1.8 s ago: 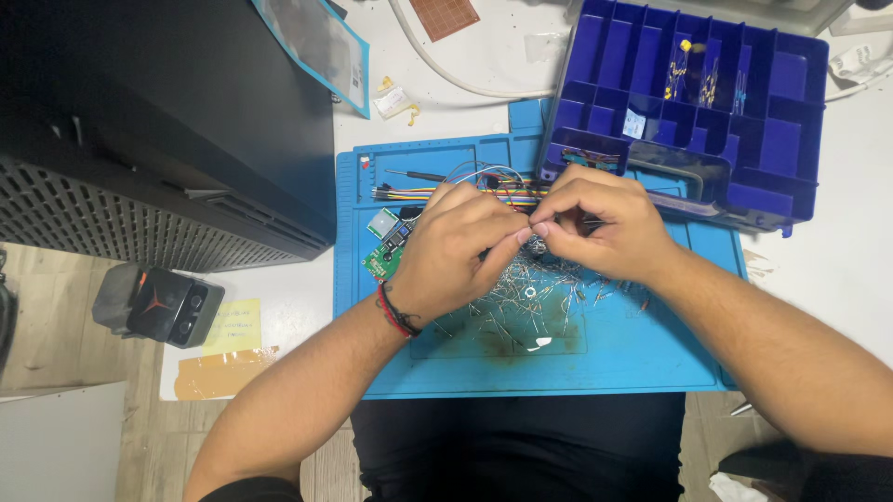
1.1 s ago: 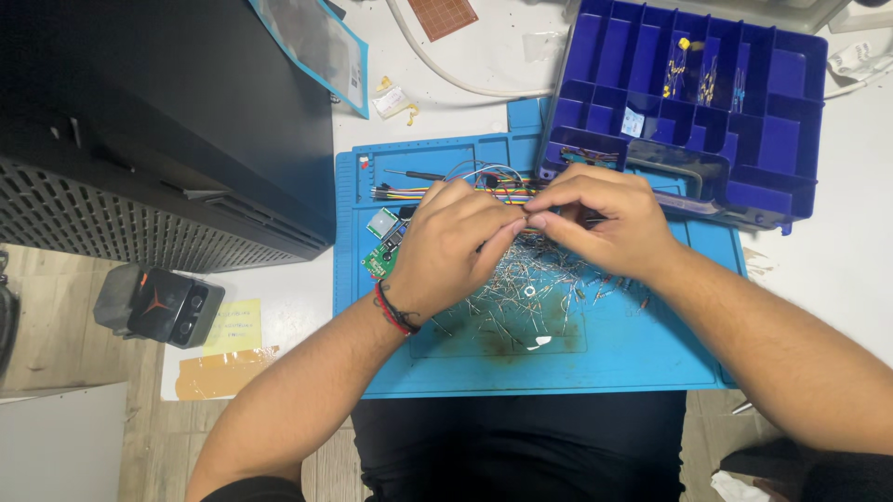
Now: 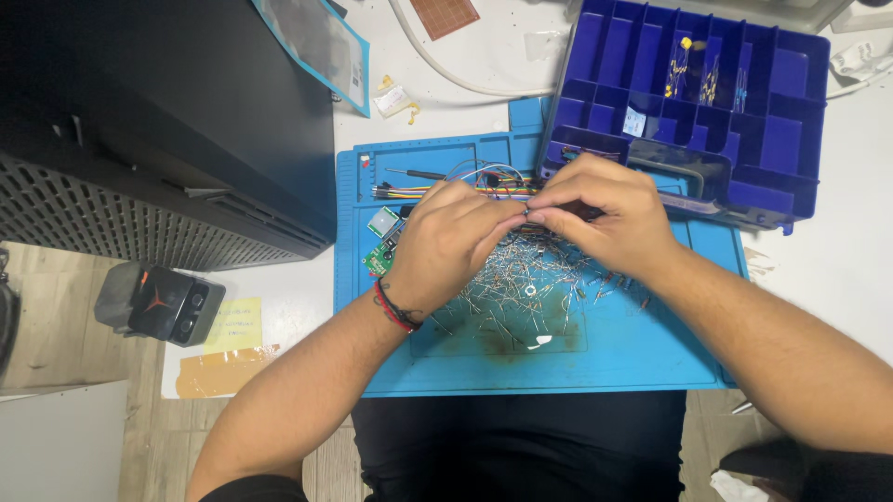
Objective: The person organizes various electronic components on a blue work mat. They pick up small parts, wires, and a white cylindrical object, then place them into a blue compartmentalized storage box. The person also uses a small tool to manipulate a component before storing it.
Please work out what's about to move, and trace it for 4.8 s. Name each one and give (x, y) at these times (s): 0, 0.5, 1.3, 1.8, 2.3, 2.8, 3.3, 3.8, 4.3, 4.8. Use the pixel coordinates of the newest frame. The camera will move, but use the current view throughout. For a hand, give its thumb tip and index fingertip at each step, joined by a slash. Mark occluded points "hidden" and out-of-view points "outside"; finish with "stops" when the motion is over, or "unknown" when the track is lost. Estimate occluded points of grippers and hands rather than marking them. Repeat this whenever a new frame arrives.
small blue resistor: (527, 211) (530, 209) (751, 76) (746, 82) hidden hidden hidden hidden hidden hidden
left hand: (517, 219)/(524, 207) (516, 218)/(523, 207) (515, 209)/(515, 201) (516, 212)/(514, 201) (514, 211)/(514, 200) (475, 194)/(464, 196) (491, 254)/(477, 244) (480, 229)/(476, 219) (504, 256)/(499, 236) (503, 218)/(503, 220)
right hand: (530, 208)/(530, 204) (543, 199)/(533, 205) (795, 72)/(791, 63) (771, 68)/(776, 64) (840, 46)/(853, 1) (657, 136)/(682, 167) (518, 246)/(540, 253) (544, 223)/(540, 218) (569, 192)/(553, 189) (562, 216)/(555, 183)

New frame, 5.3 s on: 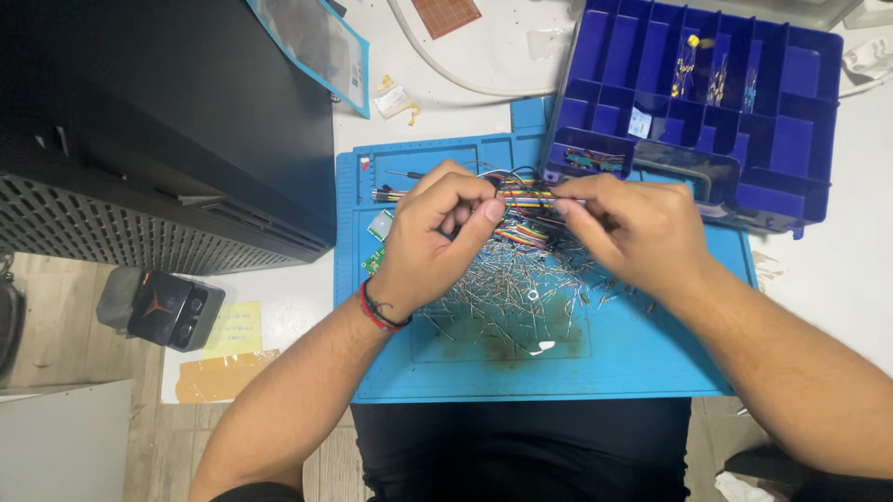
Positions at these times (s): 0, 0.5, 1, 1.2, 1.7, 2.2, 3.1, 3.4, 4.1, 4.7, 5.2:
thin black wire: (523, 187) (704, 138) (546, 186) (463, 188) (590, 274) (527, 246) (548, 250) (547, 251) (546, 248) (546, 239) (542, 233)
left hand: (496, 202)/(497, 201) (535, 270)/(541, 273) (472, 248)/(485, 243) (411, 178)/(425, 149) (536, 262)/(551, 257) (525, 266)/(540, 256) (530, 251)/(552, 250) (537, 264)/(552, 252) (543, 270)/(544, 249) (533, 258)/(534, 237) (533, 251)/(535, 231)
right hand: (566, 199)/(559, 189) (721, 136)/(720, 127) (582, 174)/(582, 172) (540, 260)/(536, 259) (637, 290)/(629, 283) (536, 230)/(539, 235) (542, 250)/(548, 241) (544, 251)/(548, 250) (545, 248)/(550, 252) (548, 236)/(557, 238) (544, 231)/(561, 237)

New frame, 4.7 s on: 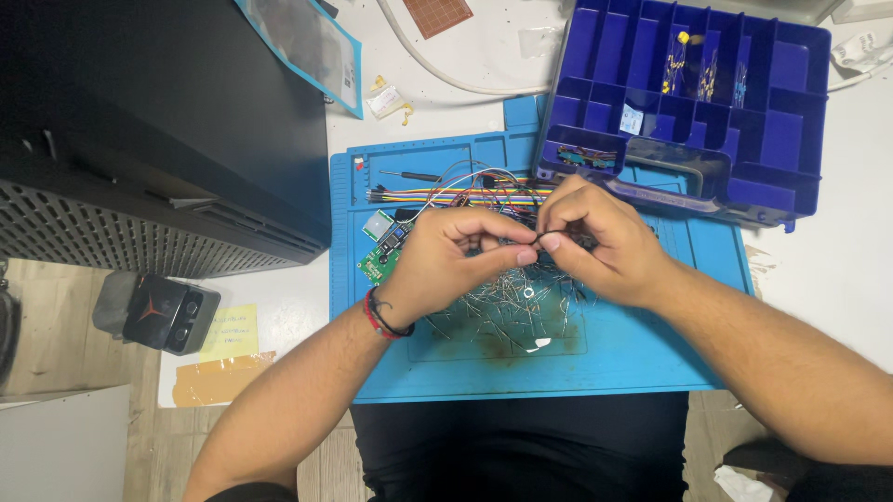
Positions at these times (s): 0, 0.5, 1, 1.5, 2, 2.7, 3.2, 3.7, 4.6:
thin black wire: (540, 238) (536, 232) (530, 223) (533, 215) (530, 219) (532, 214) (607, 117) (599, 115) (599, 115)
left hand: (527, 257)/(528, 236) (527, 250)/(529, 230) (520, 234)/(525, 223) (516, 223)/(527, 220) (511, 221)/(525, 217) (519, 226)/(527, 210) (519, 223)/(521, 210) (463, 187)/(461, 189) (464, 196)/(459, 206)
right hand: (541, 235)/(550, 237) (537, 230)/(554, 236) (535, 216)/(527, 217) (543, 214)/(551, 199) (540, 216)/(540, 198) (547, 211)/(544, 202) (623, 104)/(623, 98) (606, 131)/(608, 100) (498, 269)/(507, 266)

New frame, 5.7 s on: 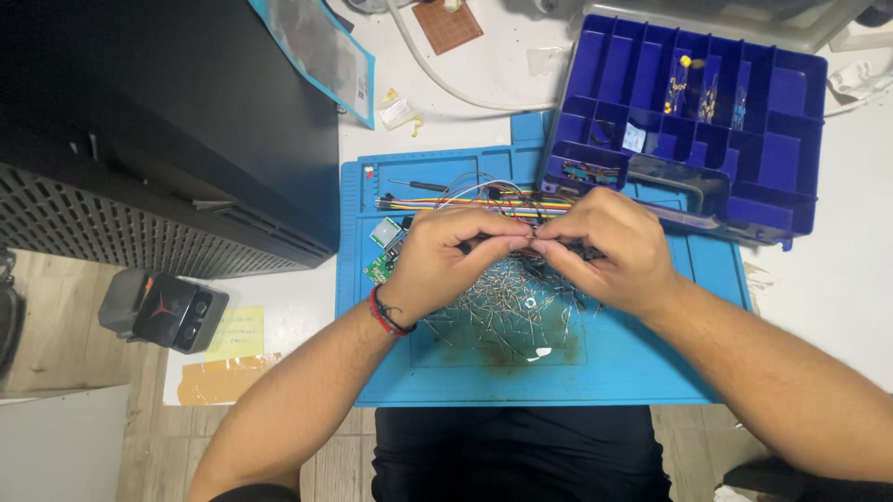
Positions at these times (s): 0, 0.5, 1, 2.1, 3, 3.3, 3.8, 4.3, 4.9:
small blue resistor: (532, 240) (531, 241) (531, 241) (535, 239) (744, 98) hidden hidden hidden hidden
left hand: (524, 237)/(529, 232) (526, 245)/(524, 237) (529, 252)/(526, 241) (523, 243)/(535, 238) (506, 217)/(513, 211) (501, 212)/(508, 209) (483, 282)/(466, 281) (463, 278)/(467, 277) (476, 296)/(476, 296)
right hand: (535, 237)/(537, 233) (535, 235)/(539, 237) (539, 235)/(546, 235) (541, 233)/(541, 233) (725, 85)/(758, 89) (770, 71)/(841, 56) (567, 229)/(575, 228) (549, 242)/(552, 237) (542, 246)/(546, 243)

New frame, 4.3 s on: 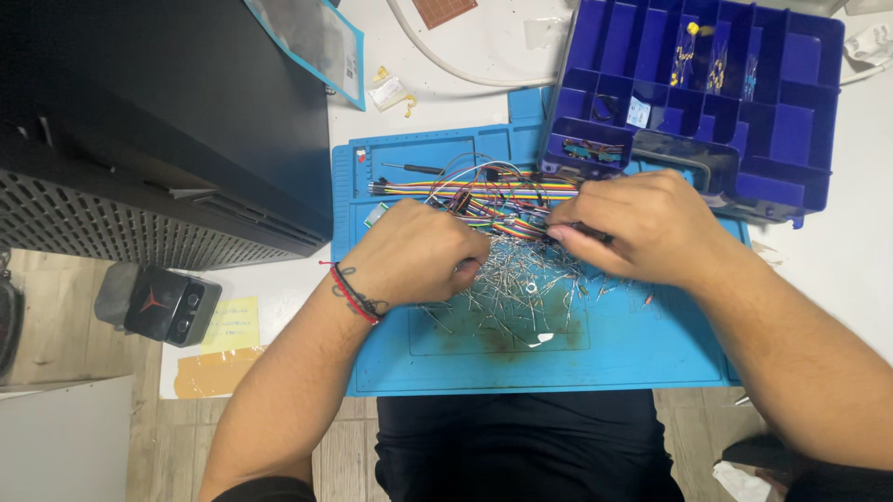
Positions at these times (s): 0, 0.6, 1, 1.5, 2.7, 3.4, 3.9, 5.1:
small beige resistor: hidden (497, 281) (509, 257) (535, 244) (534, 238) (533, 237) (534, 238) (540, 233)
left hand: (463, 266)/(466, 264) (476, 284)/(476, 284) (500, 265)/(501, 260) (526, 242)/(537, 238) (526, 237)/(526, 231) (523, 238)/(522, 234) (524, 238)/(525, 230) (527, 241)/(539, 231)
right hand: (551, 226)/(554, 222) (544, 231)/(548, 228) (542, 252)/(540, 240) (544, 237)/(545, 235) (538, 236)/(539, 232) (538, 238)/(537, 237) (539, 237)/(536, 239) (547, 227)/(546, 231)

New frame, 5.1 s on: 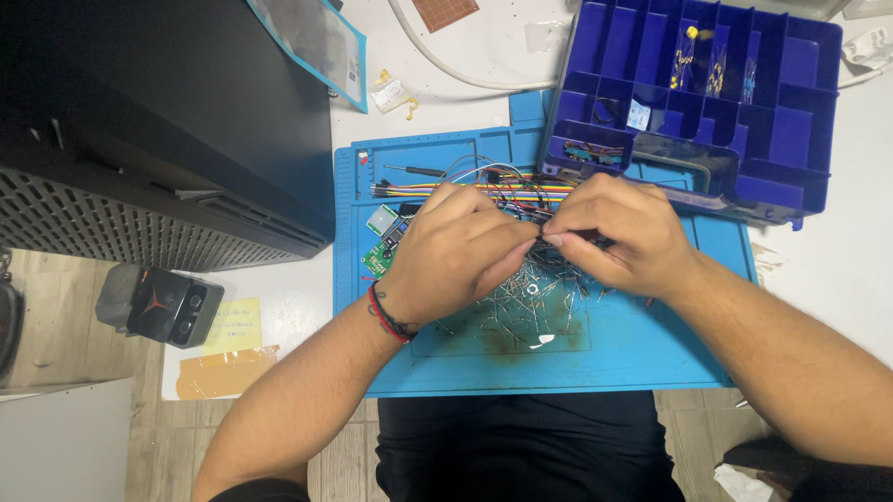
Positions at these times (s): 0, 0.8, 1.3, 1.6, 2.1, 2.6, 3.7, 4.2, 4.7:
small beige resistor: (541, 234) (540, 247) (541, 246) (545, 253) (595, 185) (732, 58) (724, 72) hidden hidden
left hand: (529, 242)/(540, 232) (532, 243)/(534, 232) (541, 255)/(537, 247) (539, 254)/(536, 251) (497, 208)/(503, 180) (503, 208)/(508, 195) (477, 189)/(486, 180) (402, 150)/(415, 146) (423, 243)/(384, 225)
right hand: (548, 228)/(547, 233) (538, 247)/(545, 238) (549, 250)/(554, 247) (549, 251)/(555, 255) (602, 171)/(618, 186) (739, 68)/(749, 76) (739, 61)/(751, 75) (715, 63)/(742, 125) (620, 134)/(668, 184)

